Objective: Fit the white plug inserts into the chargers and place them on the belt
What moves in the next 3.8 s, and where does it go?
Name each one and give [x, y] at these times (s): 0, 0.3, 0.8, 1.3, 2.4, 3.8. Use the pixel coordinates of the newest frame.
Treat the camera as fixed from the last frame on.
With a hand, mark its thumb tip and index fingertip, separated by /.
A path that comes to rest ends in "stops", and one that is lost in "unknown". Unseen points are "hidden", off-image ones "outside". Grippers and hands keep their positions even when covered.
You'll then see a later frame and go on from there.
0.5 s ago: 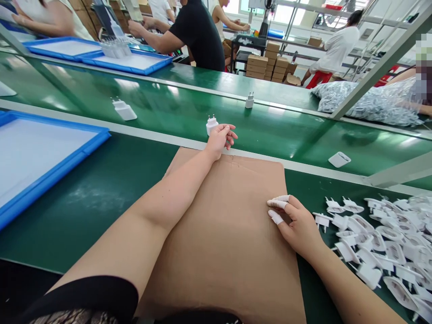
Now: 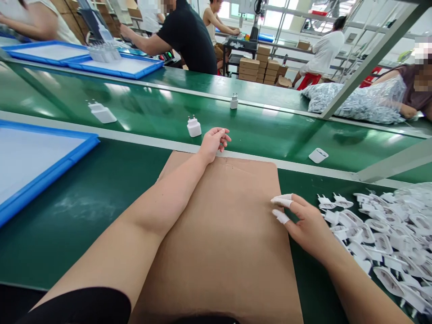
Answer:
white charger body: [318, 155] [318, 155] [318, 155] [318, 155] [273, 197] [239, 135]
white two-pin plug insert: [314, 217] [315, 217] [295, 201] [297, 194] [285, 196] [237, 130]
left hand: [226, 130]/[227, 132] [233, 138]/[228, 134] [229, 148]/[228, 139] [261, 142]/[260, 135] [269, 204]/[265, 195] [239, 139]/[234, 137]
right hand: [280, 210]/[272, 203] [325, 229]/[306, 213] [295, 205]/[289, 206] [285, 193]/[285, 183] [285, 196]/[287, 187] [299, 198]/[312, 180]

